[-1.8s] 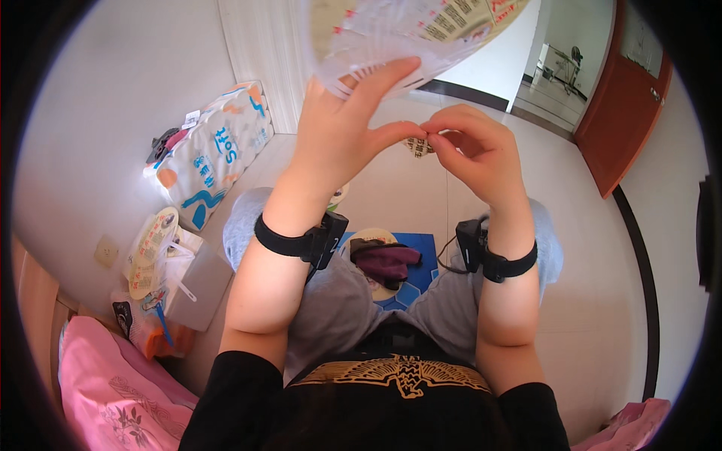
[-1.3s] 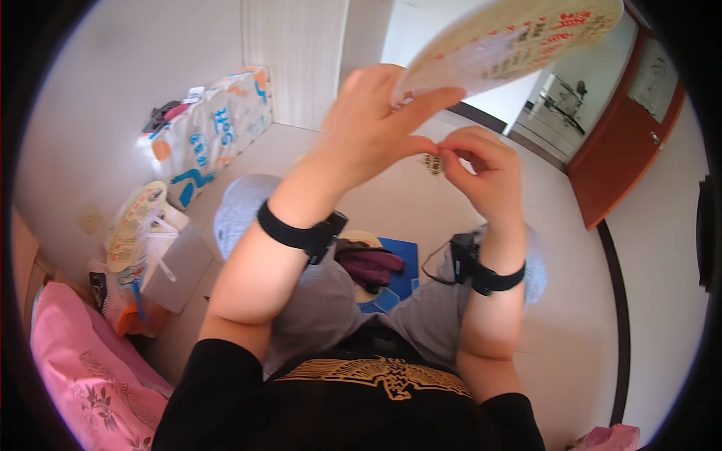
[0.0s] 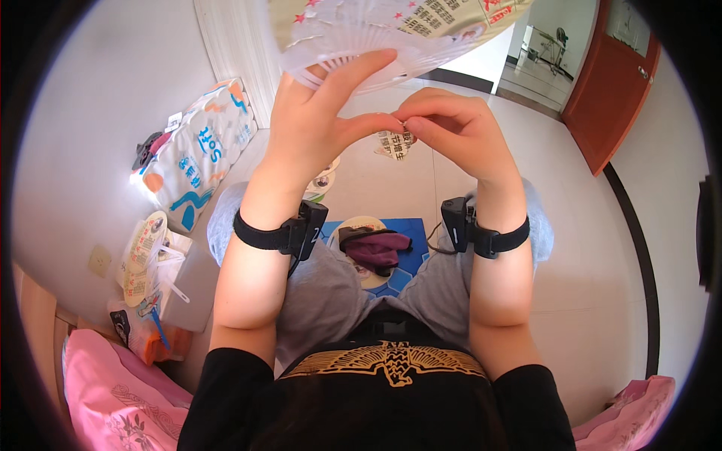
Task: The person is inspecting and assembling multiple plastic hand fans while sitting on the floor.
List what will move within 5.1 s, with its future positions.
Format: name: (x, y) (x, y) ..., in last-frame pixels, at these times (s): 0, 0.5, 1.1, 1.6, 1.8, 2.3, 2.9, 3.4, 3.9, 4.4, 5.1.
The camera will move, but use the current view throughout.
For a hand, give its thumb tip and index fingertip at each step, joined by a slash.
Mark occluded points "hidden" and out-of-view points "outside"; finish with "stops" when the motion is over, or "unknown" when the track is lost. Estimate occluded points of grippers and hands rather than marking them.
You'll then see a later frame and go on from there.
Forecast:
yellow printed plastic hand fan with white handle: (389, 25) (403, 20) (394, 27) (400, 22) (449, 37) (437, 30) (409, 23) (399, 23) (402, 26) (413, 18) (414, 18)
small printed paper scrap: (395, 144) (405, 146) (407, 144) (396, 126) (403, 156) (397, 156) (413, 108) (418, 83) (410, 85) (413, 92) (405, 91)
left hand: (393, 119)/(389, 51) (395, 125)/(396, 62) (397, 127)/(397, 64) (406, 138)/(401, 65) (410, 151)/(421, 73) (409, 162)/(415, 70) (406, 128)/(406, 52) (408, 103)/(399, 48) (386, 84)/(387, 74) (387, 87)/(391, 76) (382, 83)/(385, 71)
right hand: (412, 124)/(401, 118) (413, 123)/(407, 120) (409, 123)/(407, 121) (406, 111)/(398, 105) (407, 132)/(400, 132) (409, 143)/(402, 143) (421, 102)/(417, 95) (445, 82)/(438, 62) (436, 84)/(432, 65) (439, 84)/(432, 70) (418, 93)/(415, 77)

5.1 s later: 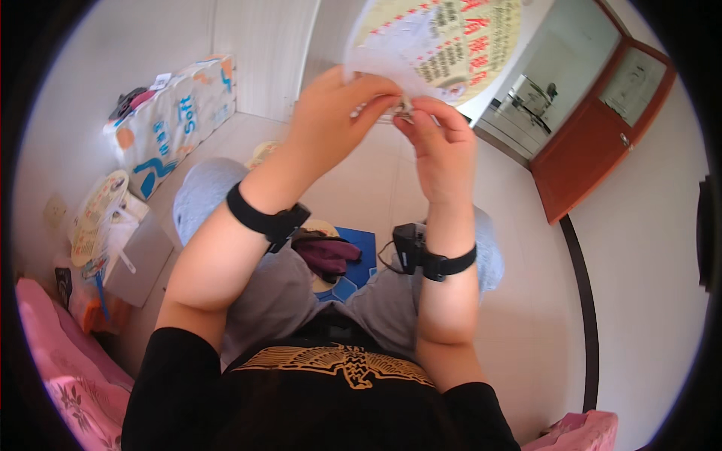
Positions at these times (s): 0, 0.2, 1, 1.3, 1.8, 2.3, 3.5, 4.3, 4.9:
yellow printed plastic hand fan with white handle: (434, 47) (438, 46) (416, 32) (429, 44) (430, 53) (443, 63) (418, 48) (428, 54) (428, 55)
small printed paper scrap: (404, 109) (414, 113) (402, 112) (406, 110) (409, 109) (401, 113) (380, 91) (319, 52) hidden
left hand: (385, 96)/(392, 87) (392, 100)/(396, 91) (391, 104)/(384, 91) (396, 112)/(391, 100) (397, 112)/(404, 97) (393, 117)/(398, 106) (373, 75)/(373, 74) (318, 43)/(324, 38) (326, 53)/(326, 45)
right hand: (414, 114)/(416, 99) (429, 116)/(435, 100) (425, 114)/(428, 97) (429, 109)/(430, 91) (424, 109)/(427, 90) (404, 114)/(416, 106) (419, 97)/(412, 88) (446, 100)/(445, 79) (451, 99)/(447, 79)

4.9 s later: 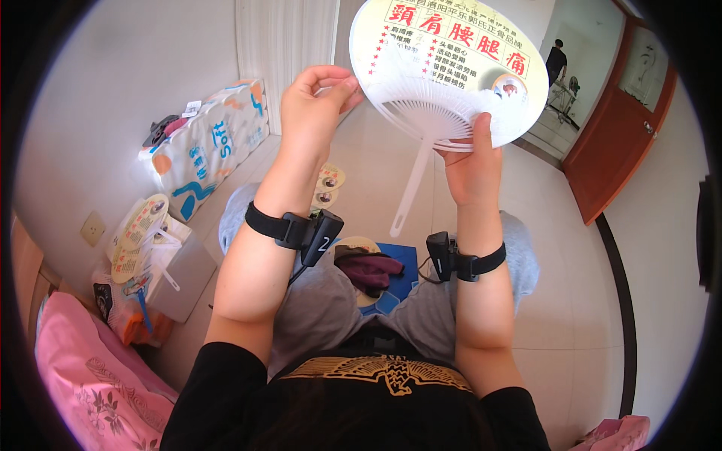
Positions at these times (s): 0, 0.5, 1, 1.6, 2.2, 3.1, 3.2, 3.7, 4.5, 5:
yellow printed plastic hand fan with white handle: (448, 70) (452, 75) (428, 85) (433, 86) (438, 87) (435, 88) (436, 91) (433, 93) (443, 89) (446, 88)
left hand: (352, 77)/(350, 69) (342, 71)/(344, 64) (376, 97)/(372, 87) (386, 108)/(386, 93) (386, 112)/(382, 101) (380, 117)/(382, 112) (380, 115)/(381, 108) (385, 124)/(384, 117) (380, 108)/(381, 98) (383, 116)/(381, 109)
right hand: (475, 112)/(469, 91) (449, 120)/(450, 96) (445, 122)/(449, 97) (464, 117)/(460, 96) (471, 116)/(463, 95) (463, 120)/(461, 96) (465, 118)/(464, 97) (464, 119)/(462, 97) (472, 121)/(476, 98) (464, 125)/(470, 101)

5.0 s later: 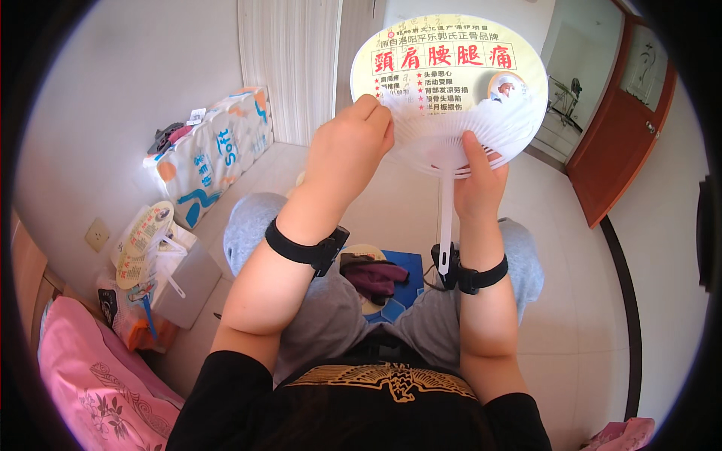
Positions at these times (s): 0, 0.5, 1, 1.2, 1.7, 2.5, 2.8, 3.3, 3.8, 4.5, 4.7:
yellow printed plastic hand fan with white handle: (449, 96) (451, 93) (454, 94) (453, 93) (453, 92) (458, 85) (452, 86) (452, 87) (436, 90) (482, 95) (467, 92)
left hand: (387, 125)/(384, 118) (372, 106)/(371, 99) (379, 114)/(376, 107) (382, 113)/(374, 101) (374, 109)/(366, 109) (375, 115)/(363, 112) (372, 109)/(359, 109) (364, 103)/(350, 107) (352, 91)/(347, 95) (370, 102)/(364, 88) (375, 110)/(372, 93)
right hand: (468, 133)/(474, 108) (474, 129)/(479, 107) (472, 129)/(475, 108) (472, 132)/(475, 109) (469, 132)/(472, 109) (456, 144)/(461, 119) (443, 146)/(448, 124) (451, 140)/(455, 123) (470, 127)/(466, 108) (493, 126)/(493, 110) (488, 128)/(490, 111)

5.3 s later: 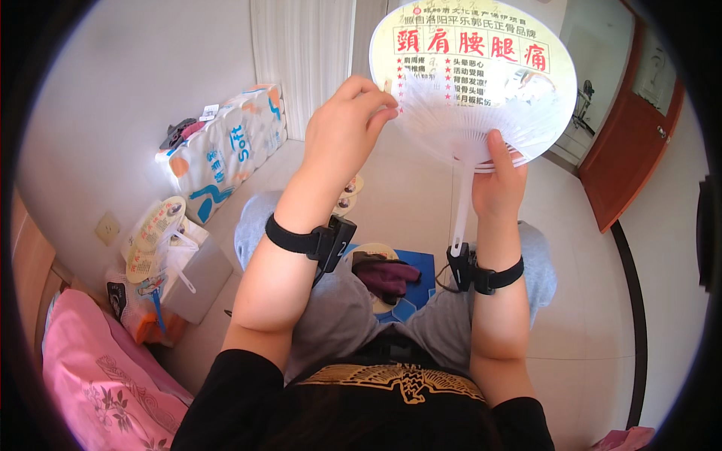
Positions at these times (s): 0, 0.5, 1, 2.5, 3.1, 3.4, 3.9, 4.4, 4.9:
yellow printed plastic hand fan with white handle: (472, 86) (454, 93) (469, 87) (455, 85) (488, 76) (485, 76) (482, 82) (476, 85) (466, 89)
left hand: (392, 111)/(390, 102) (386, 139)/(384, 129) (396, 125)/(407, 104) (399, 118)/(399, 112) (400, 106)/(391, 92) (391, 101)/(382, 91) (400, 113)/(396, 105) (399, 115)/(394, 108) (395, 128)/(391, 120)
right hand: (494, 130)/(494, 106) (493, 135)/(492, 110) (501, 129)/(497, 106) (502, 127)/(496, 104) (502, 134)/(501, 110) (497, 132)/(500, 107) (481, 137)/(479, 119) (474, 138)/(473, 117) (468, 143)/(469, 118)

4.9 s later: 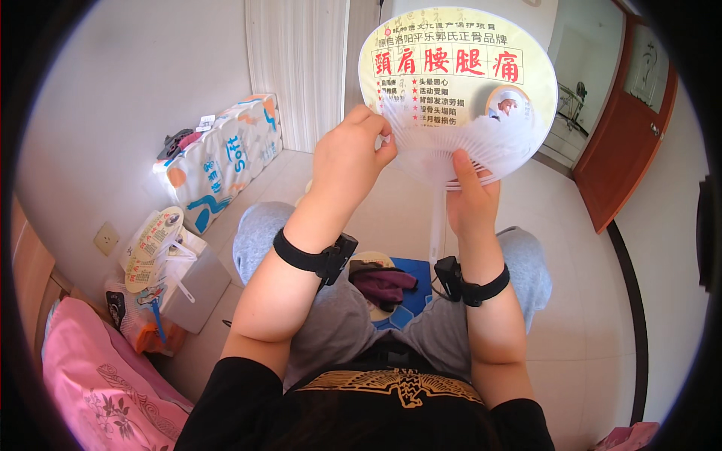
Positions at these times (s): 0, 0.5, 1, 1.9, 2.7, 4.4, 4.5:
yellow printed plastic hand fan with white handle: (457, 97) (444, 99) (447, 100) (470, 98) (473, 102) (394, 49) (408, 48)
left hand: (388, 137)/(384, 129) (380, 141)/(374, 134) (382, 131)/(370, 126) (369, 155)/(406, 116) (369, 154)/(408, 109) (436, 154)/(395, 153) (434, 153)/(392, 152)
right hand: (459, 150)/(460, 125) (455, 149)/(455, 126) (465, 145)/(465, 122) (477, 142)/(480, 120) (478, 141)/(479, 123) (450, 141)/(443, 136) (447, 144)/(442, 137)

